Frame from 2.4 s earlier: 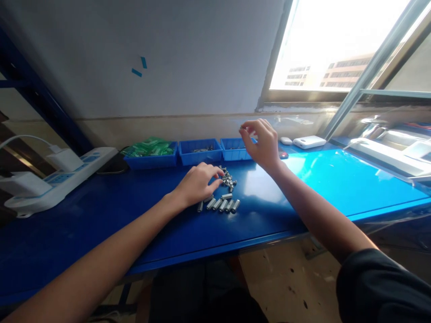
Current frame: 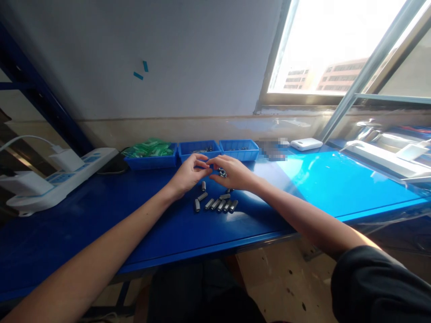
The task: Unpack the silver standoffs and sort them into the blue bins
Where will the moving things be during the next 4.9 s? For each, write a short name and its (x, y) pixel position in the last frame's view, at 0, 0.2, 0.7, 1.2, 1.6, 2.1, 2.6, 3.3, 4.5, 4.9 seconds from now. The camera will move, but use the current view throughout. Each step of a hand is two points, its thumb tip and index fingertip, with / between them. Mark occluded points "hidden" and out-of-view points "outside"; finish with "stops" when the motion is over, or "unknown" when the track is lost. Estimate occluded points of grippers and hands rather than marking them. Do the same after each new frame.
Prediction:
left hand: (214, 171)/(208, 161) (216, 165)/(209, 157) (229, 185)/(228, 188) (214, 156)/(217, 160) (233, 187)/(234, 186) (218, 157)/(211, 152) (228, 180)/(229, 177) (216, 164)/(210, 146) (213, 161)/(206, 155) (214, 181)/(212, 178)
right hand: (211, 177)/(207, 168) (215, 165)/(213, 164) (227, 154)/(228, 147) (217, 157)/(215, 158) (239, 145)/(240, 143) (220, 159)/(213, 158) (232, 154)/(231, 152) (215, 166)/(210, 166) (214, 162)/(212, 163) (240, 145)/(240, 142)

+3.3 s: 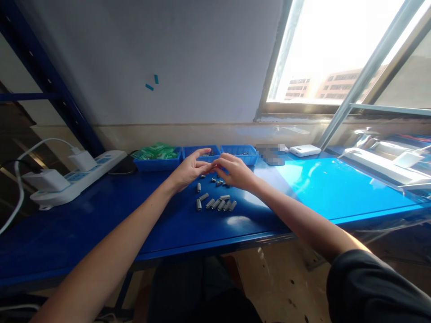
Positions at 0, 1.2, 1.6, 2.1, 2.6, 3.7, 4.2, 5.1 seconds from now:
left hand: (216, 167)/(211, 150) (214, 164)/(208, 158) (214, 182)/(213, 181) (215, 159)/(218, 165) (214, 175)/(218, 175) (222, 180)/(225, 181) unknown
right hand: (215, 169)/(211, 169) (215, 164)/(214, 165) (240, 150)/(239, 147) (222, 153)/(221, 152) (222, 165)/(221, 159) (229, 182)/(226, 175) (227, 180)/(224, 180) (230, 157)/(231, 153)

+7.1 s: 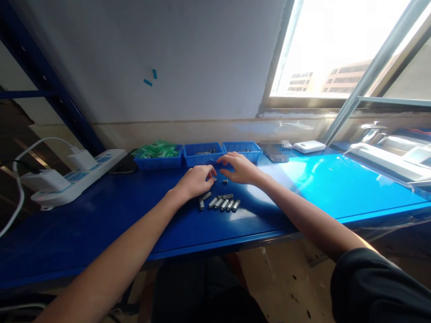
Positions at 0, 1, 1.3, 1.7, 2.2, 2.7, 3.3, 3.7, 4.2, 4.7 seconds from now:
long silver standoff: (236, 205) (236, 205) (236, 205) (236, 205) (236, 205) (236, 205) (236, 205) (231, 189) (224, 165) (214, 134)
short silver standoff: hidden hidden hidden (235, 188) (229, 188) (239, 135) hidden hidden hidden hidden
short silver standoff: hidden hidden hidden hidden hidden (218, 175) (243, 119) hidden hidden hidden
left hand: (212, 178)/(215, 177) (217, 186)/(217, 186) (214, 181)/(213, 184) (217, 182)/(218, 183) (201, 179)/(197, 177) (205, 178)/(203, 178) (223, 202)/(222, 180) (238, 206)/(246, 195) (208, 178)/(213, 176) (193, 187)/(198, 187)
right hand: (220, 172)/(216, 165) (224, 164)/(224, 162) (227, 186)/(224, 184) (245, 129)/(239, 126) (232, 191)/(226, 186) (237, 144)/(234, 140) (241, 129)/(236, 127) (232, 157)/(232, 149) (211, 184)/(208, 181) (215, 141)/(207, 137)

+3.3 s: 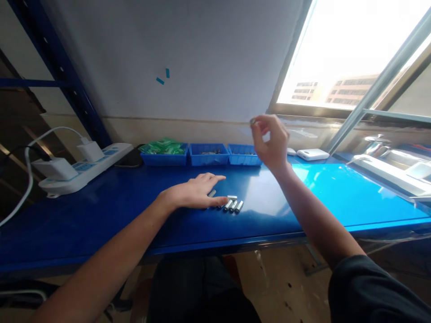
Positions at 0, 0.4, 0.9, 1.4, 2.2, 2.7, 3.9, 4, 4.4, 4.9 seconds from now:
long silver standoff: hidden hidden hidden hidden hidden hidden hidden hidden (192, 174) (220, 129)
long silver standoff: (228, 204) (228, 204) (228, 204) (228, 204) (201, 157) hidden hidden hidden hidden hidden
long silver standoff: (234, 205) hidden hidden hidden hidden (190, 175) hidden hidden hidden hidden
long silver standoff: (239, 206) (235, 190) (230, 165) (223, 134) hidden hidden hidden hidden hidden hidden
left hand: (228, 202)/(226, 180) (242, 207)/(249, 197) (212, 178)/(217, 177) (198, 186)/(201, 186) (197, 166)/(197, 165) (191, 175)/(187, 178) (181, 184)/(181, 180) (179, 186)/(179, 182) (192, 174)/(192, 176) (184, 186)/(183, 181)
right hand: (249, 132)/(244, 129) (237, 159)/(237, 151) (215, 184)/(212, 181) (224, 141)/(217, 137) (206, 158)/(206, 158) (208, 166)/(209, 158) (196, 181)/(196, 172) (195, 183)/(195, 175) (194, 176)/(195, 173) (222, 139)/(224, 135)

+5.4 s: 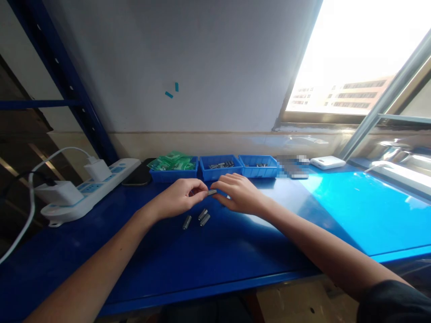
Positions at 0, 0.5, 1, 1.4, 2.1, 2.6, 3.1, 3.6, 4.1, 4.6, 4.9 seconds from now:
long silver standoff: (187, 222) (187, 222) (187, 222) (187, 222) (187, 222) (187, 222) (187, 222) (188, 218) (205, 192) (211, 197) hidden
long silver standoff: (211, 192) (231, 150) hidden hidden hidden hidden hidden hidden hidden hidden hidden
long silver standoff: (203, 214) (203, 214) (202, 209) (212, 192) hidden hidden hidden hidden hidden hidden hidden
long silver standoff: (205, 220) (205, 220) (205, 220) (205, 220) (211, 196) (235, 153) hidden hidden hidden hidden hidden
long silver standoff: (227, 199) (227, 199) (227, 199) (227, 199) (227, 199) (227, 199) (218, 189) hidden hidden hidden hidden
left hand: (211, 193)/(208, 197) (204, 216)/(199, 205) (203, 213)/(198, 209) (212, 194)/(211, 196) (211, 198)/(208, 200) (227, 198)/(221, 191) (220, 189)/(218, 195) (193, 223)/(192, 213) (207, 186)/(204, 172) (214, 187)/(208, 168) (216, 194)/(218, 191)
right hand: (215, 195)/(214, 189) (231, 159)/(238, 162) (229, 179)/(231, 177) (212, 199)/(211, 192) (226, 183)/(226, 173) (235, 156)/(239, 154) (217, 194)/(215, 189) (244, 145)/(248, 142) (203, 203)/(204, 188) (205, 203)/(206, 192) (226, 170)/(226, 157)

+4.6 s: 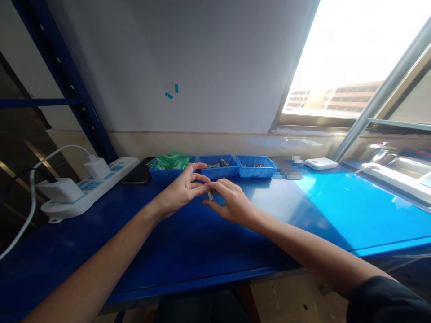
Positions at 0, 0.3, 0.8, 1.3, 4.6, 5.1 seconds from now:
blue bin with short standoffs: (256, 167) (256, 167) (256, 165) (255, 167) (266, 168) (266, 168)
left hand: (212, 185)/(206, 168) (214, 192)/(215, 190) (209, 204)/(216, 203) (229, 183)/(227, 165) unknown
right hand: (204, 200)/(204, 190) (223, 169)/(224, 156) (239, 172)/(242, 165) (252, 161)/(258, 173) (224, 188)/(222, 171) (216, 192)/(211, 177)

